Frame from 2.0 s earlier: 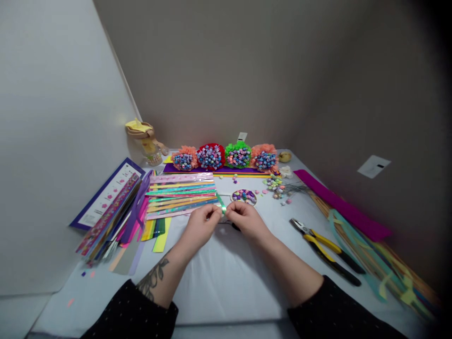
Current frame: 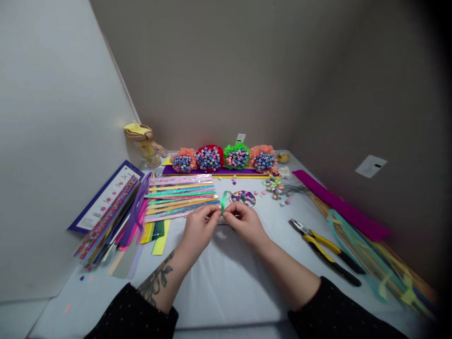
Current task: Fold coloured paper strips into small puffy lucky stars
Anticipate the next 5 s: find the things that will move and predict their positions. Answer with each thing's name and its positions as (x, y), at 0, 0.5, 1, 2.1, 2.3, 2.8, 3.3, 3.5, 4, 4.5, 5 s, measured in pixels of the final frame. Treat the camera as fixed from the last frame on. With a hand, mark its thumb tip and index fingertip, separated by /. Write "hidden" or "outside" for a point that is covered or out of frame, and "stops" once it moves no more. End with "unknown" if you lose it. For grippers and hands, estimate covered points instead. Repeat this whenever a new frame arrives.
left hand: (219, 213)/(222, 213) (222, 216)/(225, 223) (224, 220)/(224, 225) (219, 216)/(215, 224) (220, 213)/(217, 222) (222, 213)/(219, 218) (221, 213)/(221, 219) (221, 213)/(221, 220) (220, 212)/(219, 220) (219, 212)/(221, 216) (219, 213)/(222, 218)

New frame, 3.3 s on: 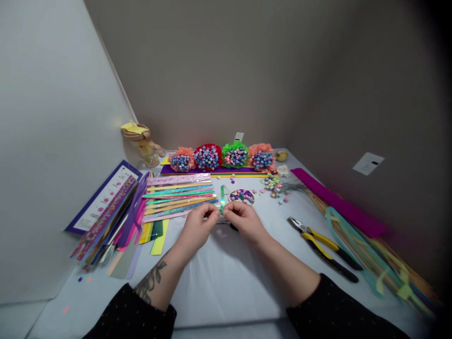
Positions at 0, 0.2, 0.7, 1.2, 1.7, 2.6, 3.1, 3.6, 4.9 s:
shiny green paper strip: (222, 203) (223, 204) (223, 204) (220, 207) (221, 212) (225, 208) (215, 212) (210, 215) (222, 213)
left hand: (219, 212)/(219, 218) (220, 212)/(219, 219) (218, 211)/(217, 219) (217, 211)/(220, 215) (217, 212)/(220, 217) (219, 215)/(225, 210) (221, 210)/(219, 215) stops

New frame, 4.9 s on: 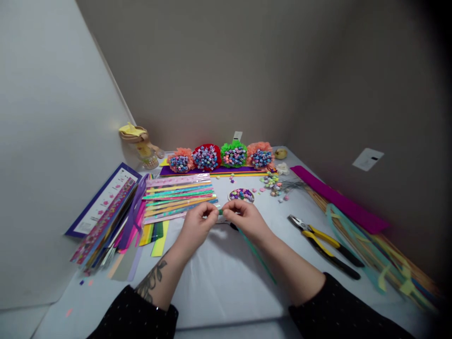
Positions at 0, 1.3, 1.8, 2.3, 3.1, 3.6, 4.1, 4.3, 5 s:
shiny green paper strip: (222, 213) (221, 212) (221, 212) (220, 207) (221, 209) (220, 211) (211, 208) stops
left hand: (217, 211)/(216, 217) (221, 213)/(217, 207) (221, 213)/(219, 219) (214, 209)/(214, 213) (220, 212)/(220, 218) (222, 211)/(217, 219) (220, 210)/(214, 217) (219, 211)/(214, 216) (221, 211)/(217, 218)

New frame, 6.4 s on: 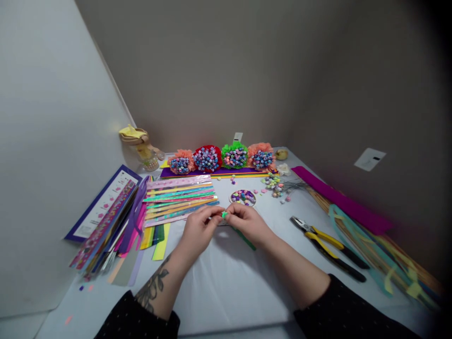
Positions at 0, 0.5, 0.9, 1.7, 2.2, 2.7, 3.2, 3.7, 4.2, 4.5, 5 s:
shiny green paper strip: (225, 217) (225, 218) (224, 218) (221, 216) (223, 215) (220, 207) (217, 209) (215, 210) (220, 212) (217, 210) (230, 233)
left hand: (219, 217)/(225, 215) (218, 216)/(224, 217) (221, 217)/(222, 224) (217, 213)/(217, 220) (218, 216)/(221, 221) (221, 215)/(221, 222) (222, 214)/(218, 221) (222, 212)/(216, 220) (222, 213)/(221, 219) (223, 215)/(222, 221) (222, 216)/(220, 225)
right hand: (225, 217)/(229, 221) (224, 219)/(228, 223) (226, 217)/(228, 223) (228, 214)/(227, 216) (226, 215)/(227, 219) (227, 214)/(229, 218) (227, 214)/(230, 219) (228, 215)/(225, 213) (227, 213)/(228, 218) (230, 212)/(232, 218) (229, 219)/(230, 224)

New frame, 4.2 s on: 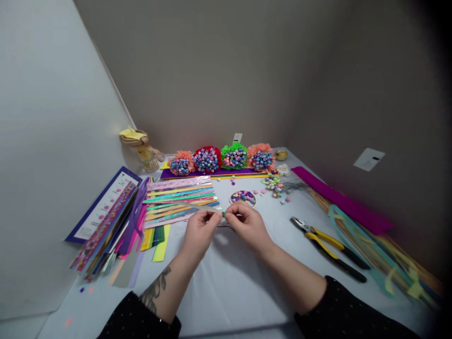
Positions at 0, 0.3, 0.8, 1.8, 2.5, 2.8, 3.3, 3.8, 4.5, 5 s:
shiny green paper strip: (220, 213) (217, 211) (230, 234) (222, 218) (222, 219) (220, 217) (223, 214) (223, 214) (219, 212) (225, 227)
left hand: (222, 214)/(220, 220) (223, 216)/(222, 222) (222, 217)/(220, 226) (218, 219)/(226, 216) (221, 219)/(221, 221) (217, 220)/(216, 225) (219, 217)/(219, 224) (222, 217)/(221, 222) (221, 217)/(220, 223) (222, 220)/(220, 229)
right hand: (227, 214)/(228, 219) (229, 213)/(231, 219) (229, 220)/(230, 225) (225, 218)/(228, 223) (227, 218)/(230, 225) (228, 217)/(227, 220) (227, 215)/(226, 220) (228, 214)/(229, 220) (227, 217)/(230, 221) (227, 224)/(228, 225)

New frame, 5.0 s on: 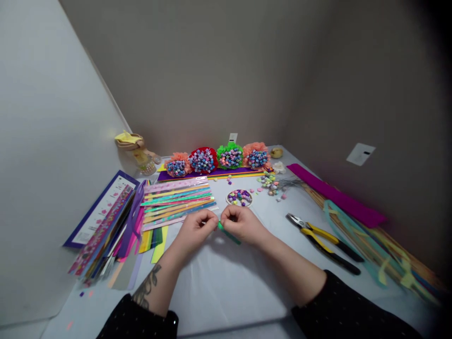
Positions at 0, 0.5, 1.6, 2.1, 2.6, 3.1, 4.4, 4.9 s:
shiny green paper strip: (221, 226) (218, 218) (218, 217) (219, 213) (219, 214) (217, 215) (217, 219) (218, 215)
left hand: (218, 219)/(216, 229) (215, 215)/(215, 223) (214, 216)/(215, 222) (214, 214)/(215, 219) (216, 215)/(216, 221) stops
right hand: (223, 223)/(224, 224) (221, 219)/(223, 222) (224, 216)/(222, 215) (224, 214)/(223, 218) (222, 215)/(223, 220) (222, 216)/(224, 220) (220, 219)/(221, 222) (223, 215)/(222, 218)

